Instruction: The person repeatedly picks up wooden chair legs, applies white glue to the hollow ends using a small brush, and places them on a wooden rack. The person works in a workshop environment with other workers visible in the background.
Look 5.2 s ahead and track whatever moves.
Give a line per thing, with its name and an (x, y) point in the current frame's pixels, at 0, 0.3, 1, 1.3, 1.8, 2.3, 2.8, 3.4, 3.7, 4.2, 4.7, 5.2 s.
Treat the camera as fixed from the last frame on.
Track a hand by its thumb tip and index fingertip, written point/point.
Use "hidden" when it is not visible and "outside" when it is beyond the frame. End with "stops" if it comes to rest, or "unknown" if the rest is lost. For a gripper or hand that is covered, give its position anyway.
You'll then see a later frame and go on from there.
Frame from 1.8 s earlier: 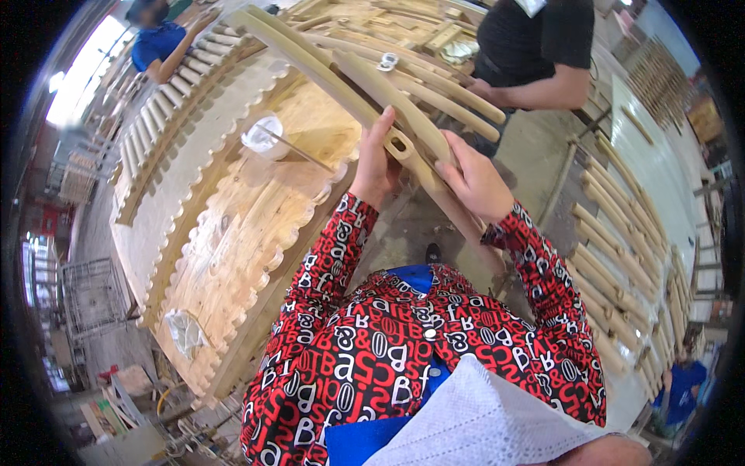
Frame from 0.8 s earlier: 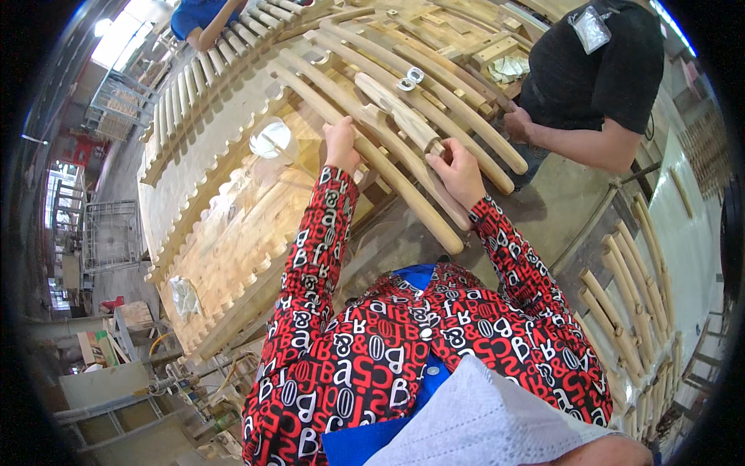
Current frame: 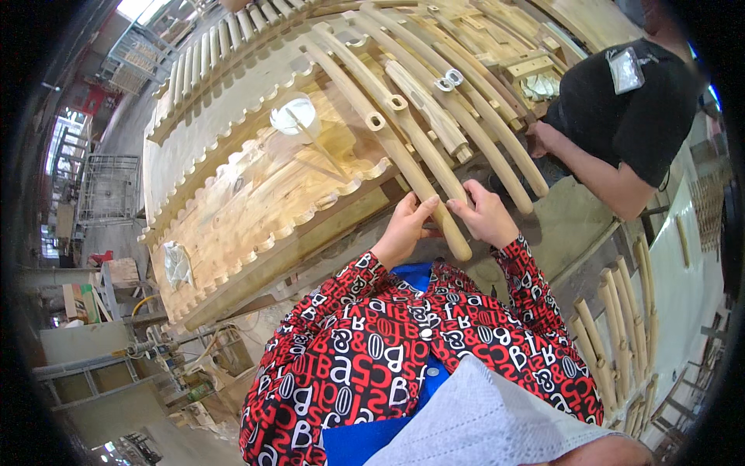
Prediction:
long curved wooden chair leg: (400, 112) (401, 113) (358, 133) (358, 133) (358, 133) (358, 133) (358, 133) (358, 133) (358, 133) (358, 133) (386, 121) (390, 125)
thin wooden glue brush: (317, 144) (317, 144) (308, 132) (293, 106) (307, 105) (308, 98) (304, 101) (308, 103) (408, 100) (425, 110) (411, 107) (408, 116)
left hand: (434, 196)/(437, 194) (429, 194)/(432, 194) (320, 204)/(311, 193) (336, 214)/(330, 205) (335, 213)/(328, 202) (328, 212)/(318, 201) (328, 213)/(318, 202) (329, 214)/(320, 202) (330, 216)/(322, 203) (377, 233)/(380, 218) (453, 227)/(464, 220) (451, 229)/(461, 227)
right hand: (452, 201)/(462, 193) (451, 208)/(465, 194) (324, 154)/(335, 147) (324, 97)/(336, 95) (331, 96)/(343, 95) (337, 101)/(344, 103) (332, 98)/(337, 104) (339, 104)/(346, 107) (443, 104)/(444, 106) (464, 117)/(458, 111) (449, 111)/(444, 104) (441, 114)/(438, 108)

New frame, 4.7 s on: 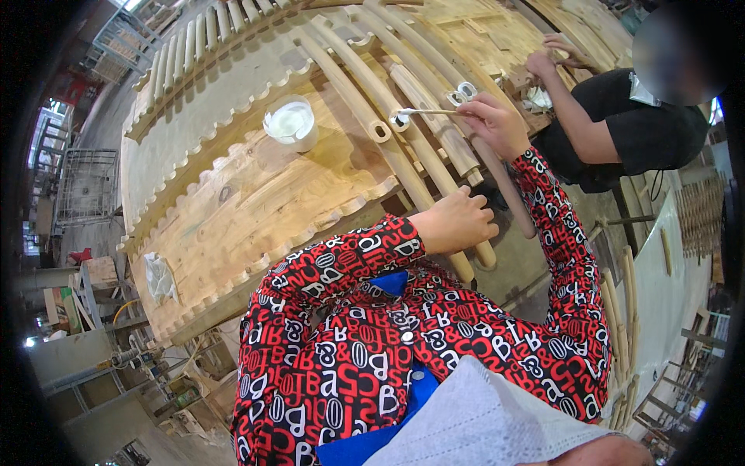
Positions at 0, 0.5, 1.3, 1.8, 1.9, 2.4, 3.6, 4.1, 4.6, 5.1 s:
long curved wooden chair leg: (404, 126) (405, 130) (409, 135) (410, 129) (410, 131) (418, 132) stops
thin wooden glue brush: (430, 112) (429, 121) (434, 127) (406, 112) (405, 110) (431, 105) (347, 108) (317, 127) (344, 131) (435, 121)
left hand: (467, 238)/(478, 231) (463, 239)/(473, 237) (462, 245)/(468, 243) (463, 237)/(472, 235) (463, 237)/(471, 235) (427, 225)/(435, 209) (318, 215)/(308, 205) (324, 143)/(297, 119) (322, 139)/(302, 121) (318, 140)/(302, 127)
right hand: (467, 118)/(462, 110) (460, 121)/(456, 114) (469, 125)/(465, 118) (413, 102)/(417, 104) (409, 97)/(413, 100) (456, 100)/(455, 96) (392, 102)/(395, 98) (349, 119)/(349, 117) (379, 123)/(377, 120) (462, 149)/(456, 134)

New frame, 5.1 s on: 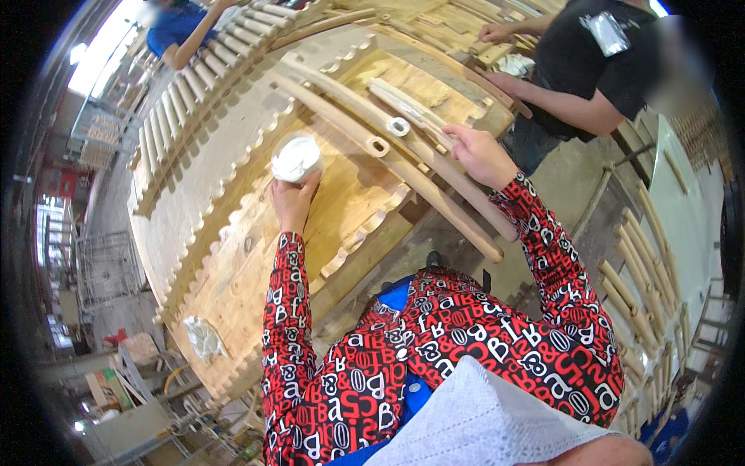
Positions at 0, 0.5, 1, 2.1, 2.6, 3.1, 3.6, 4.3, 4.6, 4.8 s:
thin wooden glue brush: (421, 122) (426, 121) (436, 124) (308, 148) (319, 143) (312, 141) (407, 144) (395, 157) (390, 167) (382, 158)
plastic cup of white glue: (297, 161) (299, 159) (300, 159) (271, 200) stops
left hand: (318, 173)/(299, 165) (319, 174)/(297, 165) (319, 174)/(298, 166) (343, 254)/(330, 252) (339, 263)/(334, 264) (338, 266)/(334, 267) (333, 267)/(331, 267) (323, 274)/(321, 272) stops
right hand: (455, 141)/(445, 129) (461, 139)/(451, 134) (463, 139)/(457, 134) (320, 120)/(329, 117) (355, 129)/(358, 125) (345, 125)/(349, 129) (442, 126)/(441, 122) (430, 137)/(422, 132) (426, 141)/(418, 137) (424, 141)/(419, 136)

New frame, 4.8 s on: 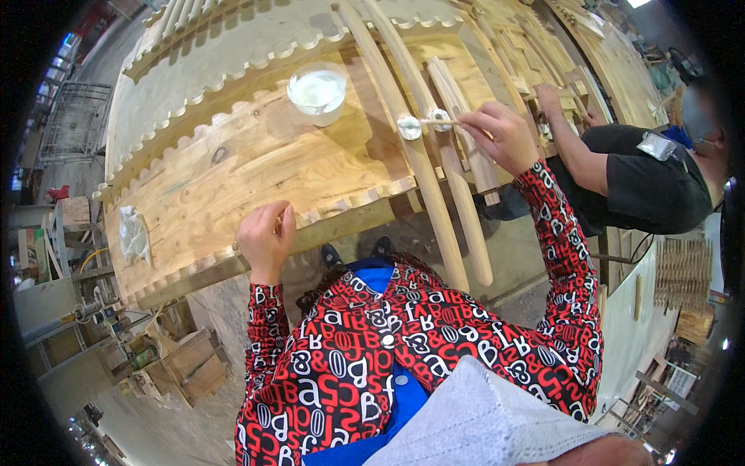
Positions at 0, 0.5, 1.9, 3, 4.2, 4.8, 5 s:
long curved wooden chair leg: (411, 134) (411, 134) (411, 134) (465, 94) (407, 73) hidden hidden
long curved wooden chair leg: (441, 127) (441, 127) (441, 127) (501, 96) (421, 54) hidden hidden
thin wooden glue brush: (434, 121) (397, 120) (338, 196) stops
long curved wooden chair leg: hidden hidden hidden hidden (567, 325) (567, 325) (574, 267)
long curved wooden chair leg: hidden hidden hidden hidden (568, 318) (568, 318) (576, 260)
short wooden crosspiece: hidden hidden hidden hidden (585, 336) (585, 336) (603, 279)
left hand: (288, 208)/(286, 205) (292, 204)/(289, 205) (309, 216)/(303, 205) (285, 205)/(277, 200) (348, 225)/(336, 217) (435, 237)/(433, 227) (453, 248)/(453, 237)
right hand: (471, 130)/(468, 123) (424, 105)/(430, 105) (389, 164)/(400, 145) (496, 194)/(507, 187) (527, 232)/(527, 229) (560, 274)/(567, 253) (550, 270)/(555, 245)

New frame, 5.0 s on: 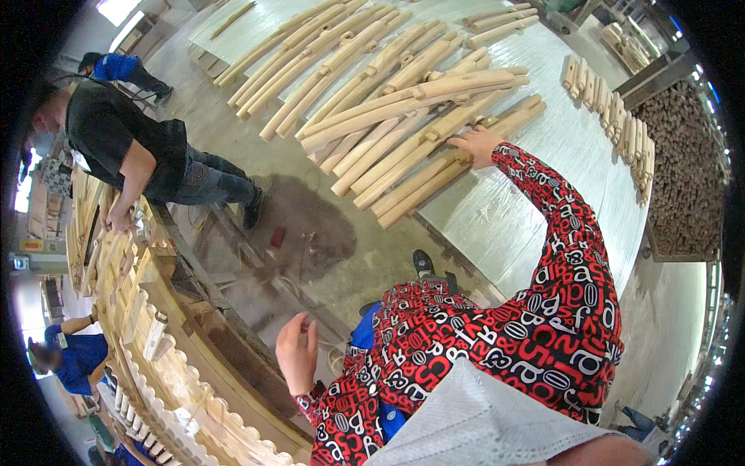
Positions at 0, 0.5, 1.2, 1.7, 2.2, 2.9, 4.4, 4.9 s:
long curved wooden chair leg: (456, 167) (365, 211) (217, 396) (192, 360) (207, 322) (197, 284) (154, 433) (154, 433)
long curved wooden chair leg: (448, 157) (355, 199) (187, 379) (193, 331) (208, 299) (175, 268) (149, 406) (149, 406)
short wooden crosspiece: (510, 123) (438, 166) (229, 360) (132, 289) (164, 271) (184, 243) hidden hidden
long curved wooden chair leg: (413, 105) (413, 105) (413, 105) (413, 105) hidden hidden (402, 141) (311, 202)
long curved wooden chair leg: (413, 92) (413, 92) (413, 92) (413, 92) hidden hidden (394, 128) (301, 189)
short wooden crosspiece: (470, 82) (470, 82) (470, 82) hidden hidden hidden (460, 108) (373, 170)
left hand: (315, 323)/(307, 315) (367, 280)/(353, 263) (286, 316)/(259, 283) (194, 329)/(179, 323) (180, 311)/(180, 308) (174, 289)/(180, 282) (256, 315)/(255, 308) (320, 318)/(311, 302)
right hand: (478, 162)/(450, 138) (387, 216)/(350, 186) (331, 296)/(288, 273) (207, 250)/(179, 236) (191, 240)/(180, 234) (227, 232)/(210, 223) (444, 130)/(421, 101) (364, 184)/(310, 158)

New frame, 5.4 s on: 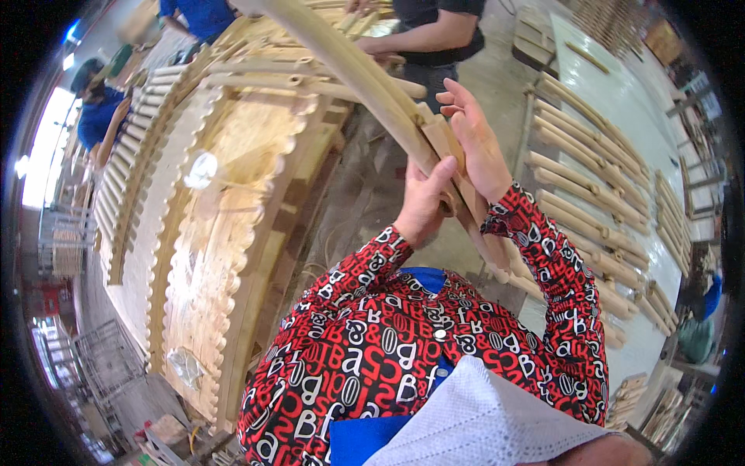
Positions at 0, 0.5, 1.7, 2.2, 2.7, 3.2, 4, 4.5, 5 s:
thin wooden glue brush: (233, 183) (233, 183) (233, 183) (233, 183) (233, 183) (233, 183) (199, 152) (185, 143) (193, 134)
long curved wooden chair leg: (428, 163) (283, 142) (248, 151) (238, 125) stops
long curved wooden chair leg: (426, 128) (297, 124) (260, 111) (255, 102) (257, 101) (271, 101) (234, 111) stops
short wooden crosspiece: (456, 169) (303, 94) (269, 89) (269, 89) (269, 89) (269, 89) (269, 89) hidden hidden
left hand: (449, 157)/(443, 135) (274, 108)/(280, 104) (228, 132)/(236, 136) (242, 137)/(223, 135) (233, 223)/(226, 220) (234, 224)/(230, 218) (231, 219)/(227, 217) (226, 219)/(223, 217) (222, 210)/(223, 216)
right hand: (442, 132)/(446, 94) (345, 123)/(339, 94) (352, 165)/(326, 132) (323, 139)/(314, 119) (219, 171)/(222, 153) (337, 130)/(346, 115) (214, 160)/(219, 150) (188, 119)/(192, 114) (210, 117)/(210, 112)

